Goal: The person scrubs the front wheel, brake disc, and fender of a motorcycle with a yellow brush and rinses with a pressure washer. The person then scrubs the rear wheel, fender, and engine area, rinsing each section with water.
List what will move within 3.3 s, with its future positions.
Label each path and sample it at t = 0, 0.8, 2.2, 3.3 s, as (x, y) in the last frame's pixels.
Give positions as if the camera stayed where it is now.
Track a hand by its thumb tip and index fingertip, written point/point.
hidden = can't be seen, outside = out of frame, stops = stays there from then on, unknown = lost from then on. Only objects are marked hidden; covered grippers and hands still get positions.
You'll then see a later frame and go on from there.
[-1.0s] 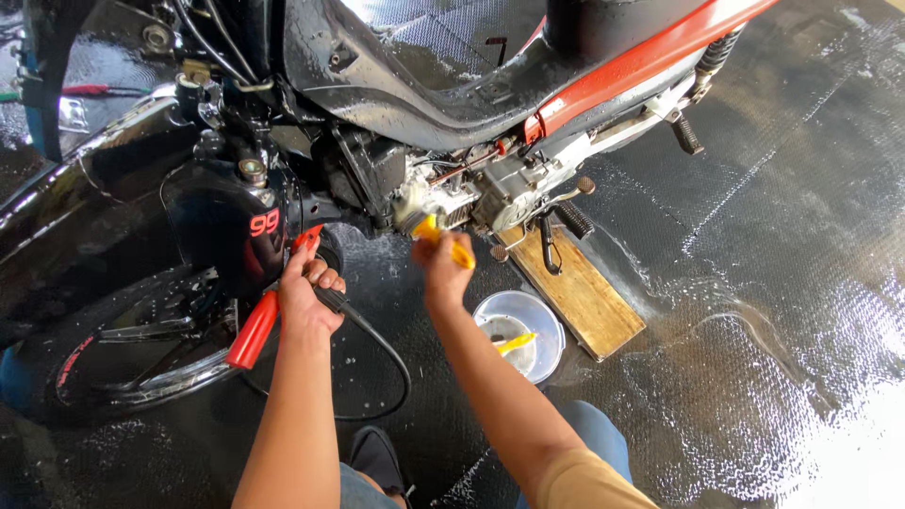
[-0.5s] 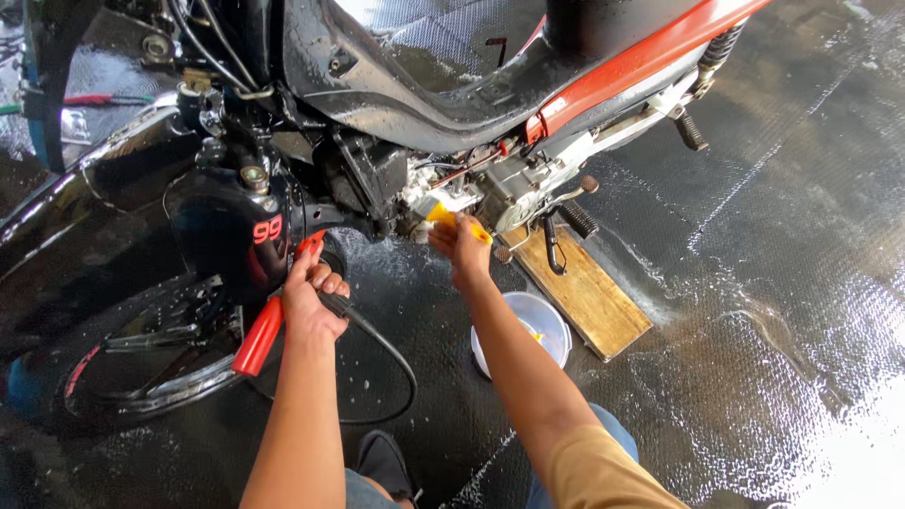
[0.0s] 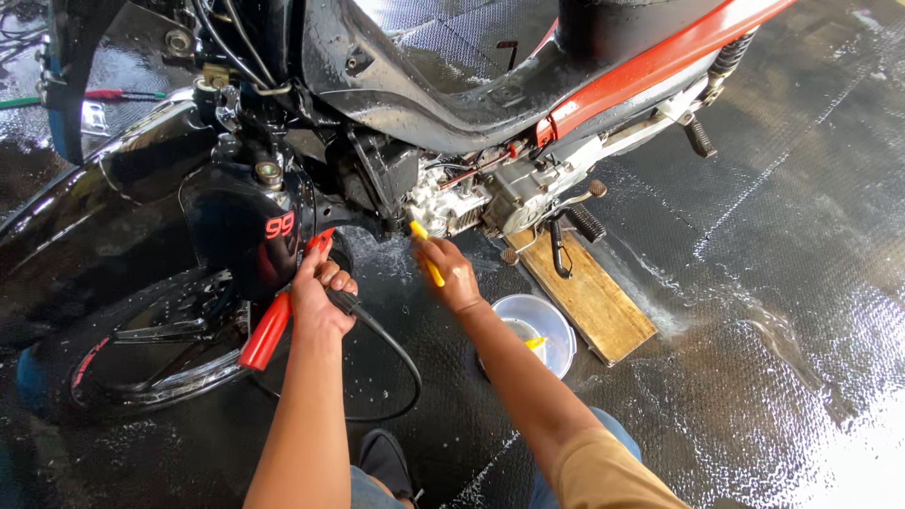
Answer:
yellow-handled brush: (426, 250) (455, 220) (479, 208) (506, 213)
right hand: (421, 262)/(415, 242) (460, 214)/(453, 214) (480, 242)/(468, 221) (505, 210)/(500, 208)

